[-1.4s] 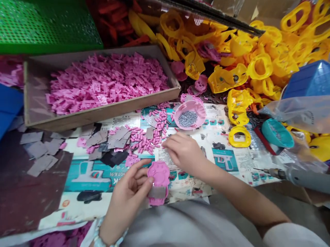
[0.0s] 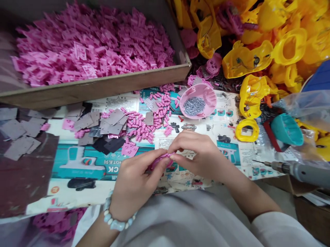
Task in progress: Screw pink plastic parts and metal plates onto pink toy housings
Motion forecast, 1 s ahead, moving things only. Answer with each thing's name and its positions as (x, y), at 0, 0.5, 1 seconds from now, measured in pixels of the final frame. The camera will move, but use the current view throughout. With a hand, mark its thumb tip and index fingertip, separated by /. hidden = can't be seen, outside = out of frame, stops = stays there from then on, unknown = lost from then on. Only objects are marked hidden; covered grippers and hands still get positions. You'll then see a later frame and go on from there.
pink toy housing: (161, 163) (162, 171) (157, 167)
left hand: (166, 158)/(168, 153) (167, 167)/(169, 169) (161, 160)/(162, 162)
right hand: (169, 156)/(170, 156) (168, 137)/(165, 137) (181, 148)/(182, 148)

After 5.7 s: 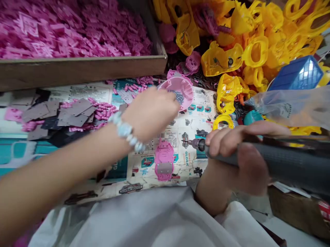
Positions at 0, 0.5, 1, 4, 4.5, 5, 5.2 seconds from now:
pink toy housing: (175, 74) (175, 74) (175, 74) (175, 74) (181, 78) (119, 153) (116, 171)
grey electric screwdriver: (273, 159) (270, 162) (223, 181) (264, 196) stops
left hand: (164, 112)/(163, 118) (178, 95)/(165, 97) (169, 162)/(173, 162) (90, 62)/(95, 58) (104, 198)/(124, 189) (103, 187)/(107, 166) (115, 168)/(119, 154)
right hand: (238, 146)/(256, 135) (256, 157)/(269, 149) unknown

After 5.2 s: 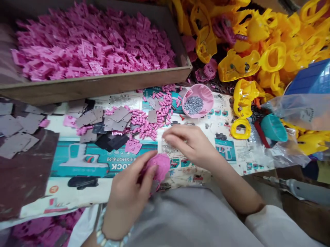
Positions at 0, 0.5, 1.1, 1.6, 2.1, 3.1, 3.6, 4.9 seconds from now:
pink toy housing: (157, 168) (157, 172) (163, 169) (147, 188) (160, 186) (163, 165) (174, 165) (169, 163)
small pink plastic plate: hidden hidden hidden hidden hidden (183, 143) (175, 155) hidden
small pink plastic peg: hidden hidden (166, 159) (149, 167) (161, 165) (158, 149) (168, 149) (172, 154)
left hand: (155, 166)/(157, 154) (156, 158)/(159, 153) (163, 161)/(167, 157) (145, 169)/(151, 168) (156, 167)/(161, 168) (156, 153)/(159, 151) (168, 152)/(168, 151) (169, 157)/(173, 153)
right hand: (160, 143)/(162, 147) (160, 137)/(152, 134) (166, 157)/(165, 158) (141, 120)/(144, 123) (143, 51)/(141, 56) (186, 147)/(185, 144) (182, 157)/(178, 154) (177, 156)/(176, 156)

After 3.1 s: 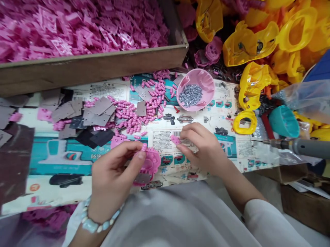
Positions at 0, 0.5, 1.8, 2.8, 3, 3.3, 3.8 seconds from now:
pink toy housing: (147, 167) (160, 167) (156, 164) (152, 164) (155, 160) (158, 164) (160, 156)
small pink plastic plate: (176, 140) (163, 154) hidden (173, 134) (172, 134) (162, 149) (164, 151)
small pink plastic peg: (144, 148) (156, 146) (160, 153) (161, 154) (160, 146) hidden hidden
left hand: (142, 151)/(145, 150) (156, 151)/(157, 149) (157, 155)/(163, 151) (157, 157)/(161, 158) (155, 150)/(159, 148) (156, 148)/(161, 141) (159, 154)/(163, 150)
right hand: (179, 144)/(179, 141) (172, 157)/(166, 154) (164, 157)/(164, 156) (175, 141)/(174, 132) (179, 135)/(176, 133) (170, 152)/(168, 152) (170, 162)/(167, 158)

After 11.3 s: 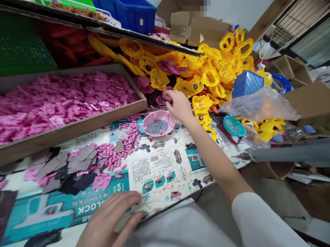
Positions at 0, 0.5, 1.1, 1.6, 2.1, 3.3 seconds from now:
pink toy housing: (168, 93) (175, 90) (116, 195) (121, 203) (133, 188) (131, 193)
left hand: (140, 216)/(141, 201) (124, 222)/(128, 212) (79, 208)/(93, 195) (104, 191)/(109, 184) (122, 185)/(128, 172) (118, 192)/(124, 186)
right hand: (168, 102)/(165, 95) (181, 92)/(178, 87) (133, 210)/(134, 206) (138, 150)/(137, 151) (121, 180)/(121, 180) (121, 189)/(123, 187)

